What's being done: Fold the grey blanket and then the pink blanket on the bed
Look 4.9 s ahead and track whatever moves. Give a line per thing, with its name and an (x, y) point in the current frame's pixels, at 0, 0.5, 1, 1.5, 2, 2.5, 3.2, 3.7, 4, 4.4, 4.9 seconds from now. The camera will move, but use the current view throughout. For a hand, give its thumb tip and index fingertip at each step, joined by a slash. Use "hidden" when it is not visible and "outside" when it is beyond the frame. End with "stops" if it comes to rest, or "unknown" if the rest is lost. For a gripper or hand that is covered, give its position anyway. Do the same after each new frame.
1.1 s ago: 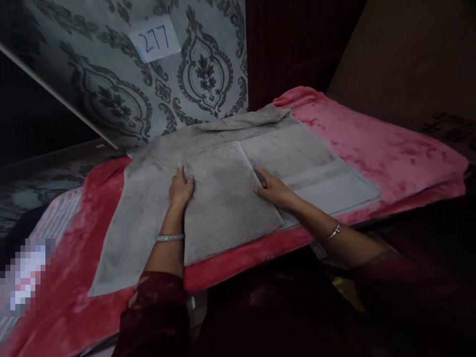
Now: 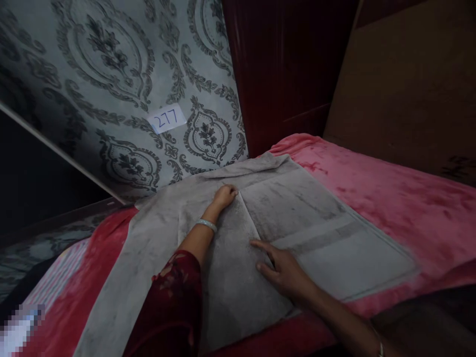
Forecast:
grey blanket with woven stripes: (249, 248) (246, 252) (245, 250) (244, 251) (247, 255) (233, 260) stops
left hand: (235, 193)/(237, 194) (236, 192)/(238, 193) (235, 192)/(238, 192) (235, 191)/(238, 192) (237, 193)/(241, 195) (233, 205)/(240, 200) (233, 209)/(241, 201) (207, 220)/(215, 211) (207, 220)/(215, 211) (216, 222)/(223, 215) (247, 243)/(250, 220)
right hand: (259, 266)/(249, 243) (261, 267)/(248, 247) (262, 276)/(250, 251) (265, 281)/(252, 259) (275, 282)/(257, 266) (230, 241)/(217, 229) (262, 346)/(228, 321) (205, 289)/(186, 268) outside (230, 214)/(217, 209) (236, 206)/(228, 202)

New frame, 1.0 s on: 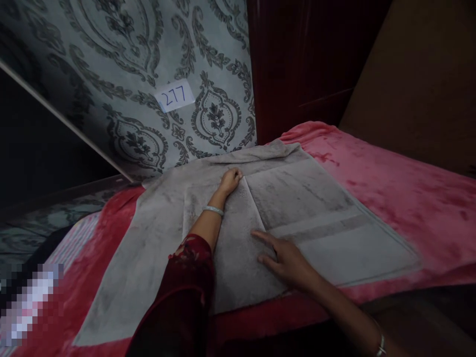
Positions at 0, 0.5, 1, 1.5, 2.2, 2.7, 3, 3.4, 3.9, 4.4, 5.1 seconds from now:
grey blanket with woven stripes: (245, 233) (244, 233) (246, 237) (233, 240) stops
left hand: (239, 177)/(242, 178) (239, 176)/(242, 178) (241, 179)/(244, 181) (236, 190)/(244, 185) (236, 194)/(244, 187) (209, 202)/(218, 195) (210, 202)/(218, 194) (218, 205)/(226, 198) (248, 226)/(252, 205) (278, 348)/(297, 312) (204, 258)/(206, 237)
right hand: (260, 257)/(250, 233) (263, 261)/(251, 241) (272, 263)/(256, 248) (231, 223)/(220, 211) (256, 313)/(226, 291) (206, 263)/(189, 244) outside/(177, 340) (234, 197)/(221, 192) (239, 191)/(231, 187) (241, 191)/(232, 187) (235, 232)/(227, 214)

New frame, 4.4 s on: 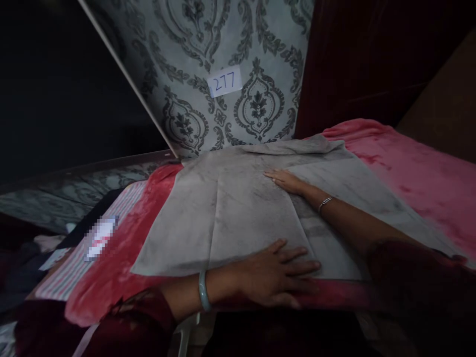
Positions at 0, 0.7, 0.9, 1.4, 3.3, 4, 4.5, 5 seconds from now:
left hand: (304, 310)/(325, 289) (234, 229)/(237, 212) (213, 210)/(211, 201) (216, 208)/(211, 202) (224, 194)/(231, 199) (227, 202)/(231, 191) (228, 175)/(225, 177) unknown
right hand: (271, 180)/(261, 175) (264, 213)/(258, 197) (307, 192)/(304, 176) (344, 160)/(332, 152) unknown

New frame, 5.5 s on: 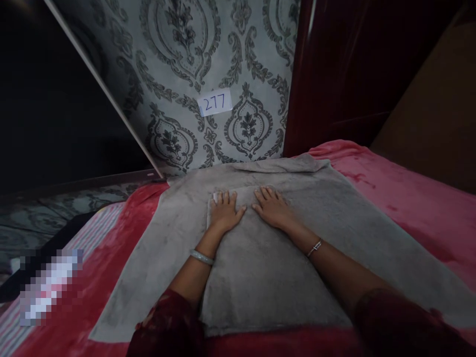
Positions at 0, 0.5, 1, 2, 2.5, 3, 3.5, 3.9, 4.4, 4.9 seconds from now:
grey blanket with woven stripes: (260, 253) (260, 253) (260, 253) (258, 254) (253, 261) (249, 256) (242, 231) (248, 237) stops
left hand: (245, 207)/(234, 194) (235, 210)/(232, 197) (228, 215)/(229, 203) (214, 263)/(208, 248) (219, 292)/(218, 271) (204, 288)/(205, 258) (282, 290)/(286, 278) (290, 290)/(296, 277) (250, 251)/(249, 234) (222, 217)/(217, 206)
right hand: (252, 205)/(254, 193) (251, 207)/(249, 195) (252, 296)/(231, 266) (294, 238)/(283, 220) (215, 214)/(203, 220) (214, 174)/(215, 178) (282, 187)/(274, 183) (289, 202)/(284, 210) (281, 211)/(289, 196) (278, 208)/(282, 184)

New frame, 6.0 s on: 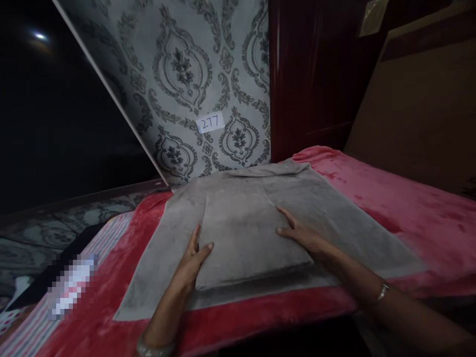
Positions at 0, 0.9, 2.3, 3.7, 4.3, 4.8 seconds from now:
left hand: (215, 243)/(203, 227) (238, 205)/(229, 197) (256, 199)/(260, 190) (253, 187)/(261, 190) (260, 263)/(266, 236) (249, 278)/(256, 247)
right hand: (276, 232)/(273, 210) (245, 203)/(247, 192) (252, 265)/(236, 244) (299, 297)/(267, 270) (251, 203)/(240, 199) (234, 212)/(225, 206)

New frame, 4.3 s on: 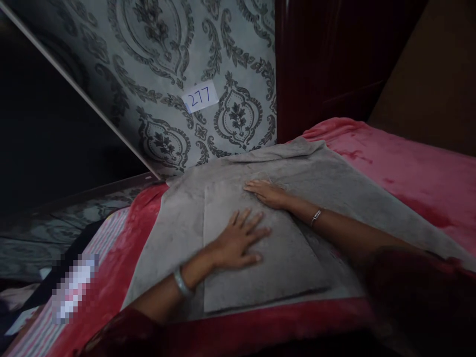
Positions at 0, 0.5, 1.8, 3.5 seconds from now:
left hand: (266, 266)/(273, 233) (254, 287)/(261, 249) (251, 288)/(261, 263) (203, 238)/(201, 230)
right hand: (254, 193)/(241, 188) (234, 205)/(224, 198) (214, 205)/(210, 193) unknown

